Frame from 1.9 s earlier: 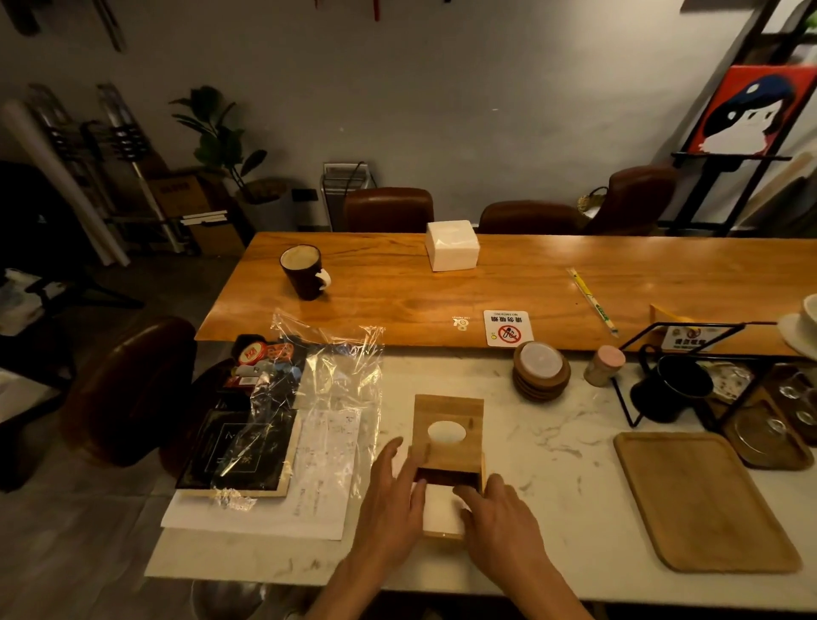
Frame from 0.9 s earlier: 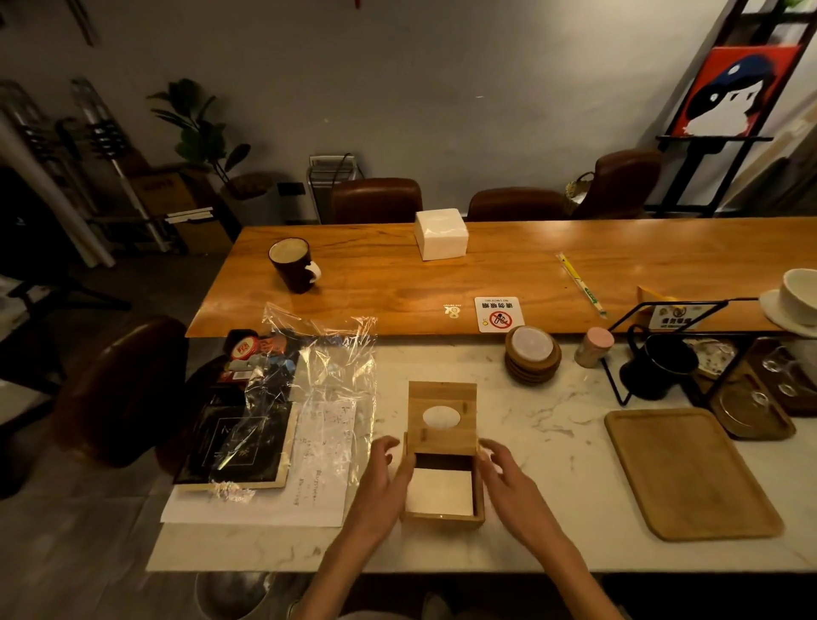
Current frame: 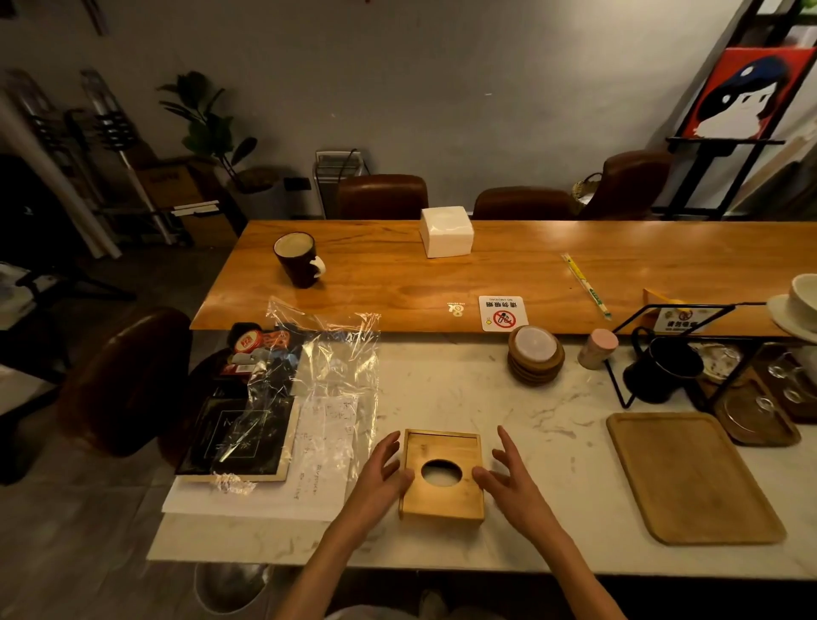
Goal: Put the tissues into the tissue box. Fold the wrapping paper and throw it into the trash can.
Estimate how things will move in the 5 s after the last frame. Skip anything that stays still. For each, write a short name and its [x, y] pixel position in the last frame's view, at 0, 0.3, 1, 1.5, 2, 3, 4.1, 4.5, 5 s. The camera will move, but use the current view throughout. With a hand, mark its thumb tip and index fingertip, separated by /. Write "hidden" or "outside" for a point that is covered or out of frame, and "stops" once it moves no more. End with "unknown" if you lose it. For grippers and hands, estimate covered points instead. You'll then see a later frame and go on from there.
wooden tissue box: [442, 478] [442, 478] [444, 376] [442, 354] stops
clear plastic wrapping: [306, 391] [306, 391] [306, 391] [306, 391] [306, 387] [210, 203] [168, 330] outside outside
left hand: [412, 470]/[399, 432] [401, 472]/[395, 445] [418, 383]/[408, 353] [410, 348]/[407, 328] [284, 308]/[282, 310] [121, 150]/[168, 161] [125, 286]/[137, 275] outside outside
right hand: [473, 468]/[497, 426] [476, 478]/[485, 451] [463, 386]/[463, 361] [463, 353]/[474, 333] [359, 318]/[375, 328] [336, 211]/[337, 208] [266, 443]/[290, 421] [210, 459]/[221, 417] outside

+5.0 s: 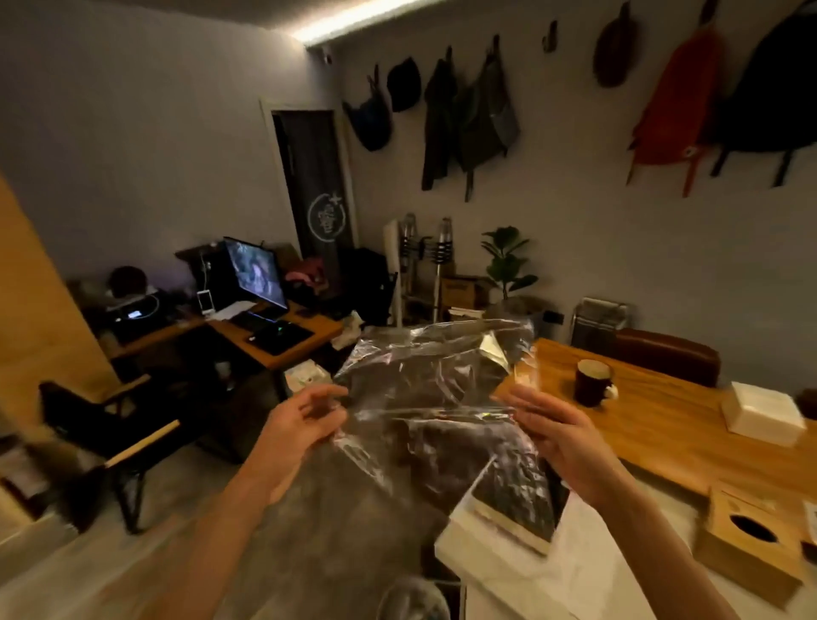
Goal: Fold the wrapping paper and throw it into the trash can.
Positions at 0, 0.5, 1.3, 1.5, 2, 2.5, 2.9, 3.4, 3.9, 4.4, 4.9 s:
clear plastic wrapping: [434, 409] [359, 424] [324, 297] [334, 271] [330, 269] [306, 261] [280, 260] [276, 262] [272, 278] [256, 286] [235, 286]
left hand: [340, 420]/[345, 402] [302, 406]/[309, 399] [311, 257]/[328, 258] [327, 263]/[331, 256] [300, 265]/[309, 260] [283, 267]/[296, 266] [260, 267]/[272, 266] [256, 264]/[266, 260] [250, 276]/[261, 272] [230, 281]/[240, 264] [220, 268]/[236, 271]
right hand: [526, 421]/[510, 401] [422, 364]/[420, 366] [327, 223]/[302, 183] [331, 198]/[331, 134] [376, 253]/[379, 243] [346, 240]/[339, 241] [321, 234]/[325, 234] [325, 260]/[328, 254] [316, 276]/[314, 269] [305, 271]/[304, 268] [287, 236]/[294, 249]

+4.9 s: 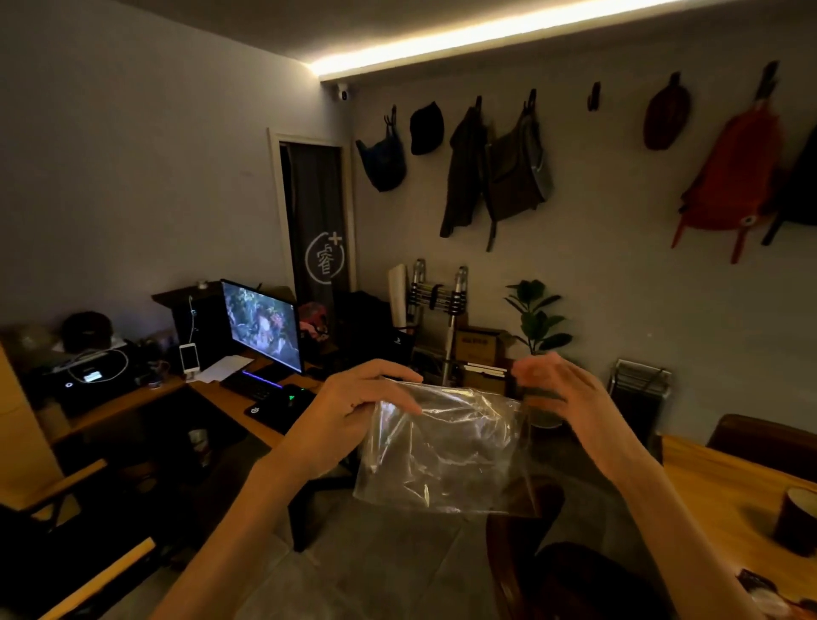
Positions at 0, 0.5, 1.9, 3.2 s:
clear plastic wrapping: [444, 447] [425, 445] outside outside
left hand: [381, 394]/[419, 402] [386, 403]/[406, 409] outside outside
right hand: [556, 354]/[513, 362] [478, 400]/[479, 411] outside outside

